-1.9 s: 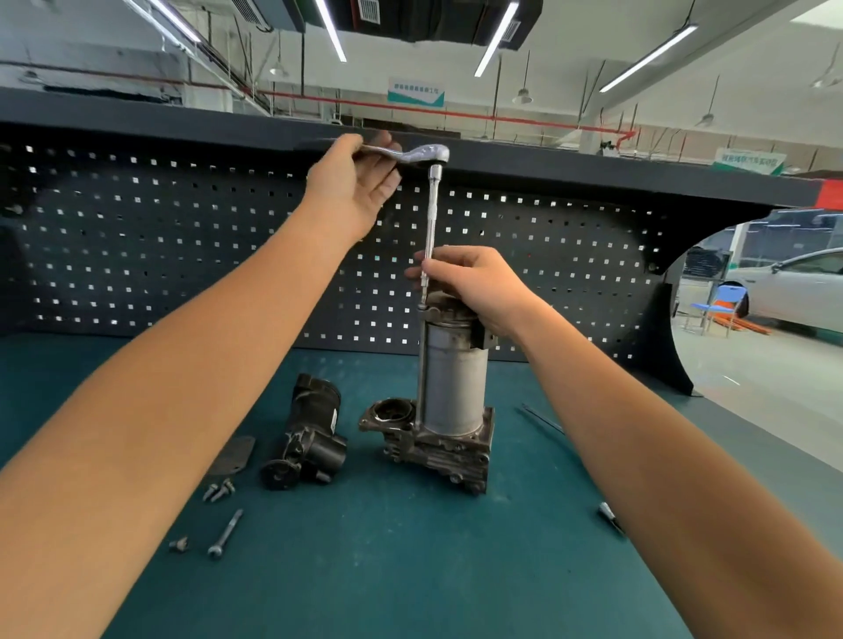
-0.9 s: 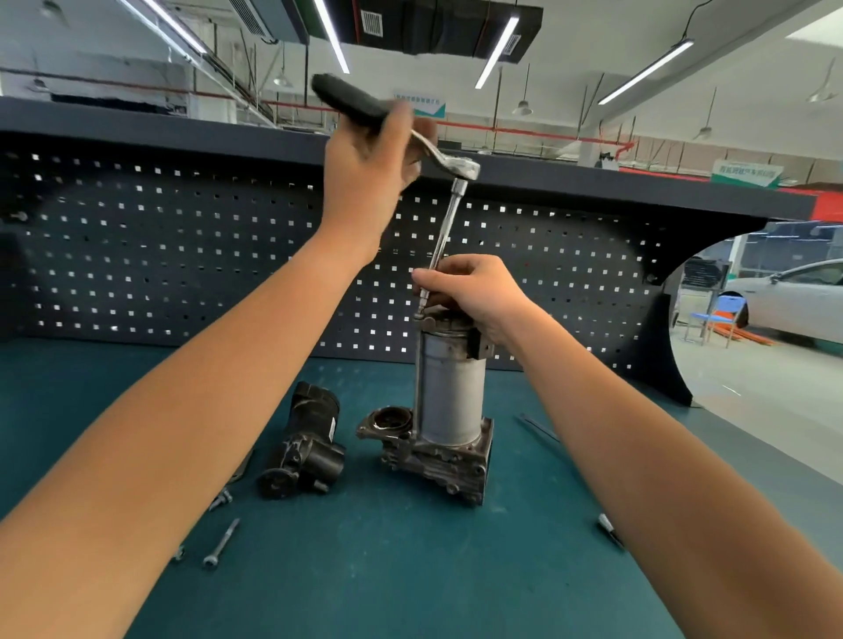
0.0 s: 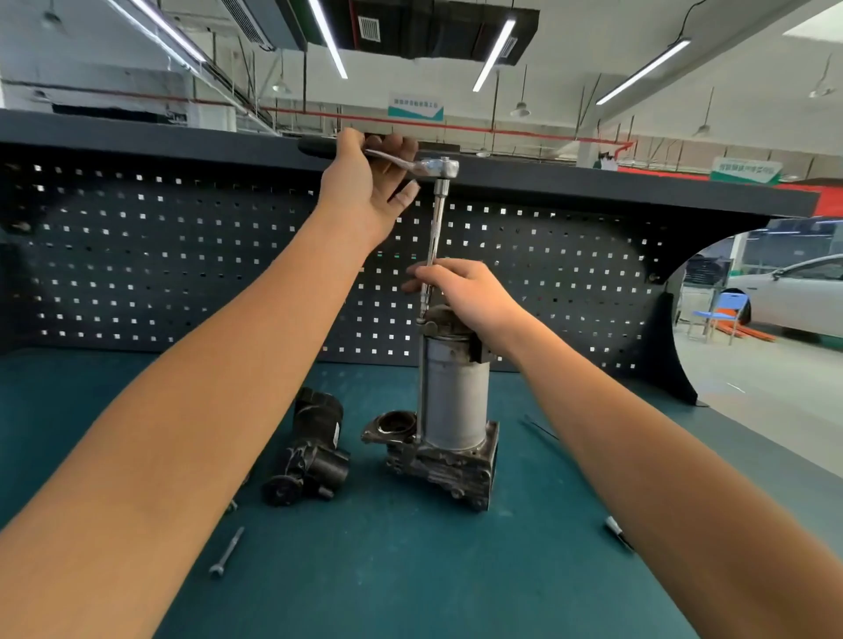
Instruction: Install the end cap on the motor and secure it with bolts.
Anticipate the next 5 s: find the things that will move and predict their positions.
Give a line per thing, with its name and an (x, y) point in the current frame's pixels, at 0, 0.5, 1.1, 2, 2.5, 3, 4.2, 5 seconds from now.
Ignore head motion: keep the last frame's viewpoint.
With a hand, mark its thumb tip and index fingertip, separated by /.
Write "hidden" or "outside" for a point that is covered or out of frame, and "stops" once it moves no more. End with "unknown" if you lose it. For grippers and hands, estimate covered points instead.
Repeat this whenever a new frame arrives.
ratchet wrench with extension and socket: (424, 167) (426, 164) (431, 170) (408, 170) (418, 173) (423, 170) (412, 168) (403, 172)
left hand: (367, 135)/(381, 138) (376, 125)/(380, 125) (430, 135)/(421, 142) (361, 134)/(372, 142) (414, 106)/(419, 141) (374, 136)/(391, 151) (398, 124)/(417, 150) (342, 150)/(368, 164)
right hand: (415, 268)/(404, 281) (414, 271)/(409, 283) (413, 274)/(414, 285) (416, 269)/(403, 284) (411, 268)/(402, 282) (416, 276)/(408, 299) (409, 270)/(398, 280) (414, 271)/(411, 286)

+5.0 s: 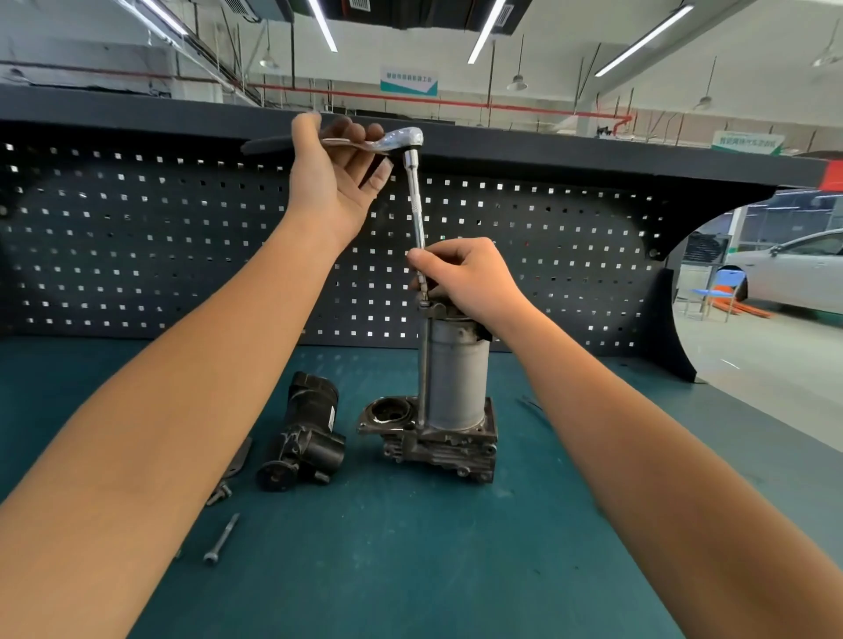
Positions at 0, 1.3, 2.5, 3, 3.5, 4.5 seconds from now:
ratchet wrench with extension and socket: (393, 141) (390, 141) (385, 146) (386, 147) (413, 126) (463, 143)
left hand: (327, 118)/(355, 133) (338, 105)/(352, 112) (327, 125)/(354, 134) (340, 128)/(349, 139) (448, 76)/(456, 89) (499, 104)/(497, 139)
right hand: (407, 249)/(404, 264) (425, 321)/(434, 280) (401, 246)/(389, 274) (416, 250)/(397, 262) (401, 254)/(395, 268) (407, 258)/(406, 267)

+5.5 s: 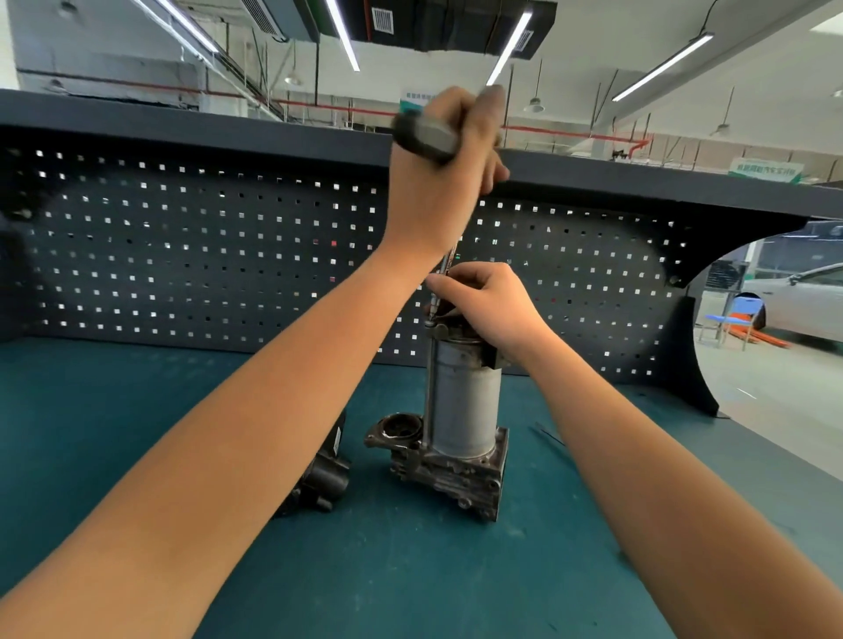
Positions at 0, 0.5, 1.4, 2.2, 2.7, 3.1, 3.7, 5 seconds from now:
ratchet wrench with extension and socket: (445, 153) (417, 160) (431, 159) (443, 170) (433, 160) (406, 160) (450, 176) (413, 162)
left hand: (486, 99)/(489, 137) (351, 80)/(380, 121) (388, 84)/(408, 122) (433, 95)/(452, 138) (376, 96)/(385, 131) (347, 81)/(371, 140) (493, 110)/(495, 166) (335, 78)/(366, 137)
right hand: (426, 271)/(428, 294) (383, 314)/(446, 313) (431, 370)/(454, 294) (435, 369)/(446, 299) (436, 366)/(441, 296) (436, 366)/(437, 297) (434, 365)/(441, 296) (435, 366)/(432, 295)

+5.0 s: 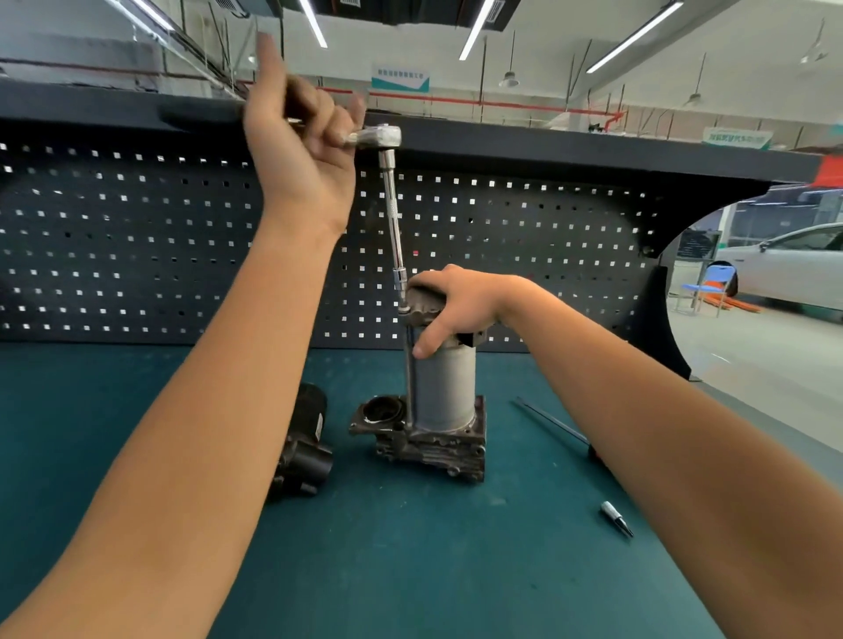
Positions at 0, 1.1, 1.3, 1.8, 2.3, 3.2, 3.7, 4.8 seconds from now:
ratchet wrench with extension and socket: (371, 137) (385, 137) (377, 144) (389, 151) (361, 144) (413, 140) (398, 135) (393, 143)
left hand: (282, 48)/(318, 110) (373, 100)/(374, 119) (390, 142)/(409, 158) (353, 168)/(421, 144) (332, 144)/(361, 128) (424, 127)/(380, 138) (396, 126)/(327, 153) (392, 114)/(369, 155)
right hand: (411, 346)/(406, 276) (410, 341)/(411, 277) (412, 339)/(414, 279) (412, 337)/(414, 276) (410, 337)/(413, 274) (410, 340)/(409, 281) (428, 348)/(404, 285) (412, 338)/(409, 274)

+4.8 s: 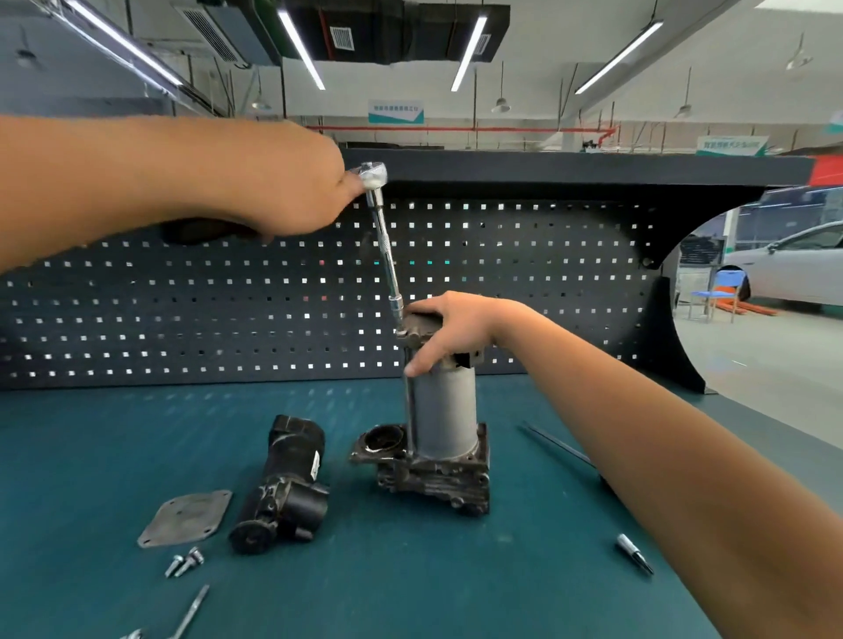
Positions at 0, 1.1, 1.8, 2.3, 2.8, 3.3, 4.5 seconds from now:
ratchet wrench with extension and socket: (367, 177) (348, 193) (375, 179) (323, 211) (347, 328) (211, 518) (347, 503)
grey cylindrical motor assembly with end cap: (441, 422) (437, 424) (439, 414) (432, 431) (442, 458) (421, 495) (420, 531)
left hand: (364, 149)/(344, 189) (329, 191)/(264, 217) (372, 191)/(301, 215) (319, 225)/(227, 264) (320, 351)/(192, 399) (190, 602)/outside (400, 532)/(384, 529)
right hand: (403, 368)/(400, 302) (398, 398)/(439, 312) (468, 331)/(474, 387) (472, 346)/(484, 389) (491, 413)/(509, 477) (454, 485)/(476, 554) (450, 543)/(465, 600)

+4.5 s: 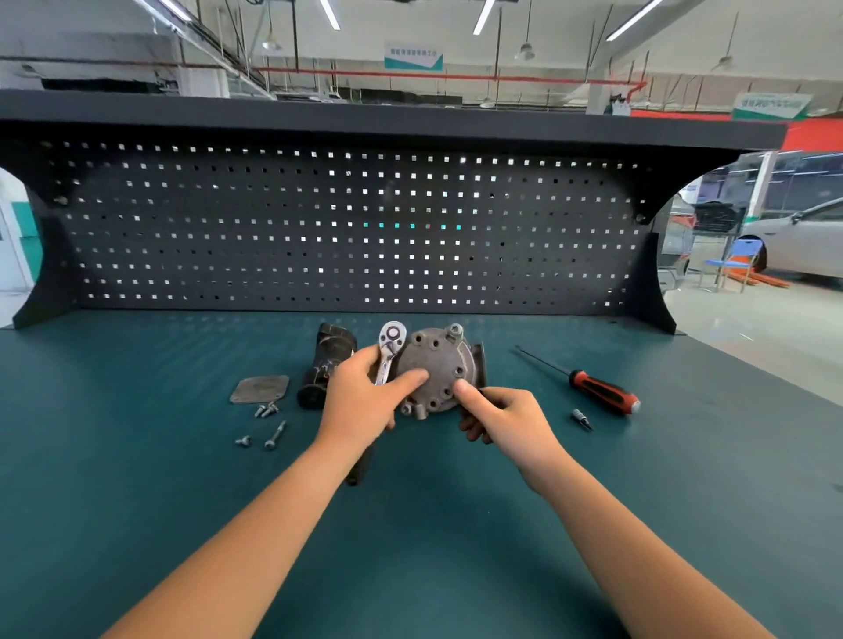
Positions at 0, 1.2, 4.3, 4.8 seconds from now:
ratchet wrench with extension and socket: (389, 349) (345, 348) (463, 538) (395, 550)
grey cylindrical motor assembly with end cap: (433, 372) (440, 398) stops
left hand: (421, 369)/(411, 365) (366, 363)/(366, 373) (585, 603)/(525, 530) (248, 418)/(335, 456)
right hand: (452, 380)/(460, 417) (445, 452)/(469, 419) unknown

